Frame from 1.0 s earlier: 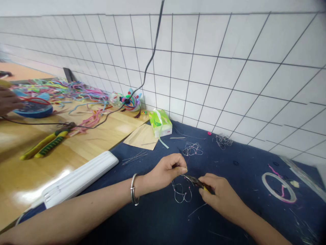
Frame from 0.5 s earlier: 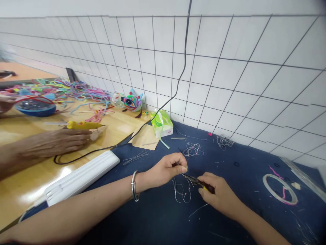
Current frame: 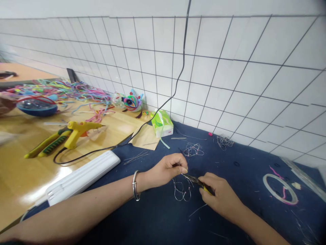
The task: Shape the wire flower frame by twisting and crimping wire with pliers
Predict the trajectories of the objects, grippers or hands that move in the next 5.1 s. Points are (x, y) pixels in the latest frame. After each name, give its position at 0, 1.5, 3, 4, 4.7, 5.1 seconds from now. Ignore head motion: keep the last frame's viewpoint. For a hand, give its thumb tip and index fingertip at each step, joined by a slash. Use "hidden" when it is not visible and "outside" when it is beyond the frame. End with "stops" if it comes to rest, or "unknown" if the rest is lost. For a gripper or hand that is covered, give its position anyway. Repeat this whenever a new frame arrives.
looped wire flower frame: (182, 189) (191, 215) (176, 190) (173, 196) stops
left hand: (187, 170)/(184, 172) (192, 179)/(188, 181) (179, 168)/(179, 171) (177, 174)/(179, 179) stops
right hand: (204, 189)/(200, 191) (203, 183)/(200, 174) (196, 187)/(194, 184) (195, 192)/(192, 192) (198, 187)/(196, 189) (196, 189)/(194, 191)

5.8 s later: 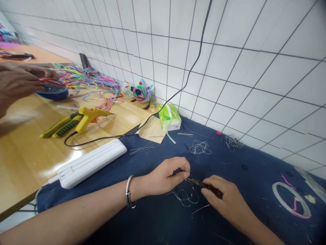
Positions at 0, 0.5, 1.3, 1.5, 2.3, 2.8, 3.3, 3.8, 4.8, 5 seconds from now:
yellow-handled needle-nose pliers: (206, 186) (206, 190) (213, 192) (213, 195) (214, 200) (216, 201) (216, 196) (221, 203) (218, 201) (218, 202)
looped wire flower frame: (185, 194) (186, 192) (193, 188) (195, 189) (198, 190) (199, 191) (199, 189) (203, 189) stops
left hand: (187, 173)/(187, 177) (189, 176)/(186, 178) (191, 178)/(188, 183) (192, 179)/(189, 184) (196, 184)/(192, 190) (195, 185)/(191, 190) (193, 181)/(189, 185) (196, 186)/(194, 191) (196, 188)/(194, 194) (196, 188)/(194, 195)
right hand: (206, 190)/(202, 190) (205, 193)/(202, 194) (213, 196)/(208, 191) (214, 198)/(208, 195) (213, 201)/(209, 202) (214, 203)/(211, 207) (215, 198)/(211, 197) (216, 202)/(215, 205) (217, 206)/(214, 208) (217, 205)/(215, 209)

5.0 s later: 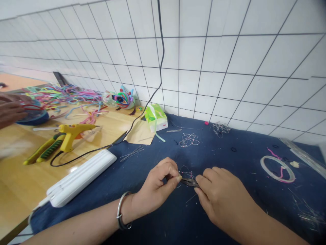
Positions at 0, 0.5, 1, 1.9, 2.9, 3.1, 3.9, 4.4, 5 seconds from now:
yellow-handled needle-nose pliers: (196, 184) (196, 185) (197, 185) (200, 161) (194, 173) (202, 167) (205, 158) (190, 178) (189, 188)
looped wire flower frame: (186, 176) (186, 178) (186, 179) (169, 174) (175, 199) (174, 204) (176, 211) (176, 196) (176, 191)
left hand: (179, 176)/(177, 183) (180, 177)/(178, 183) (180, 179)/(179, 183) (167, 162)/(166, 162) (169, 187)/(170, 186) (167, 186)/(167, 185) (160, 188)/(159, 185) (168, 179)/(167, 178) (173, 180)/(171, 181)
right hand: (200, 188)/(200, 192) (200, 187)/(200, 191) (199, 187)/(201, 193) (202, 162)/(201, 158) (185, 185)/(182, 188) (199, 170)/(201, 157) (208, 161)/(207, 159) (198, 173)/(194, 179) (196, 187)/(195, 187)

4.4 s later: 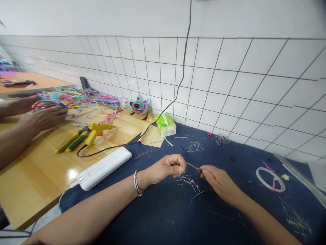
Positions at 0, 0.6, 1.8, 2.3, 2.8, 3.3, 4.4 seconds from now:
yellow-handled needle-nose pliers: (200, 171) (199, 179) (197, 182) stops
left hand: (184, 170)/(182, 171) (186, 173)/(184, 174) (188, 174)/(186, 176) stops
right hand: (204, 170)/(200, 176) (202, 181)/(200, 182) (202, 184)/(203, 190) stops

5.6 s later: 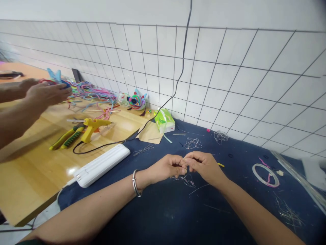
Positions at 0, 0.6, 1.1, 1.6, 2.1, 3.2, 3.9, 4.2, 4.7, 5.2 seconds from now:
looped wire flower frame: (186, 180) (190, 175) (190, 180) (187, 183) (185, 175) (185, 171) (186, 171) (186, 174) (190, 173) (189, 174)
left hand: (187, 171)/(187, 172) (186, 165)/(187, 165) (187, 171)/(186, 169) (188, 174)/(186, 173) (186, 165)/(184, 166) (185, 162)/(184, 162) (185, 161)/(183, 162) (186, 164)/(184, 165) (188, 165)/(186, 166) (189, 166)/(185, 165)
right hand: (188, 160)/(184, 164) (200, 151)/(196, 154) (199, 153)/(195, 154) (196, 155)/(193, 153) (201, 157)/(198, 159) (193, 160)/(191, 162) (190, 161)/(188, 162) (192, 163)/(189, 166) (192, 159)/(189, 162) (191, 158)/(188, 161)

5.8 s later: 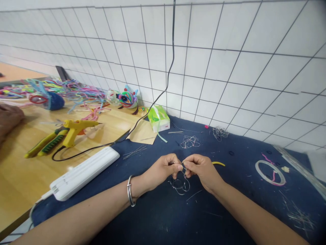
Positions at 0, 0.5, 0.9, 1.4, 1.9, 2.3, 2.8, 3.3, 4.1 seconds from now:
yellow-handled needle-nose pliers: (215, 163) (215, 163) (215, 163) (215, 163) (205, 168) (196, 170) (180, 155) (183, 154) (180, 168)
looped wire flower frame: (180, 182) (180, 182) (179, 181) (178, 181) (173, 171) (171, 169) (174, 181) (175, 181) (170, 171)
left hand: (183, 166)/(179, 170) (185, 169)/(182, 166) (185, 168)/(181, 167) (184, 168)/(179, 167) (177, 158)/(170, 158) (174, 158)/(170, 158) (180, 168)/(174, 167) (181, 167)/(175, 166) (173, 159)/(169, 158)
right hand: (186, 162)/(184, 164) (186, 162)/(185, 164) (186, 162)/(185, 162) (186, 162)/(183, 161) (210, 174)/(207, 163) (200, 172)/(199, 165) (181, 164)/(182, 160) (182, 160)/(183, 156) (198, 174)/(187, 167)

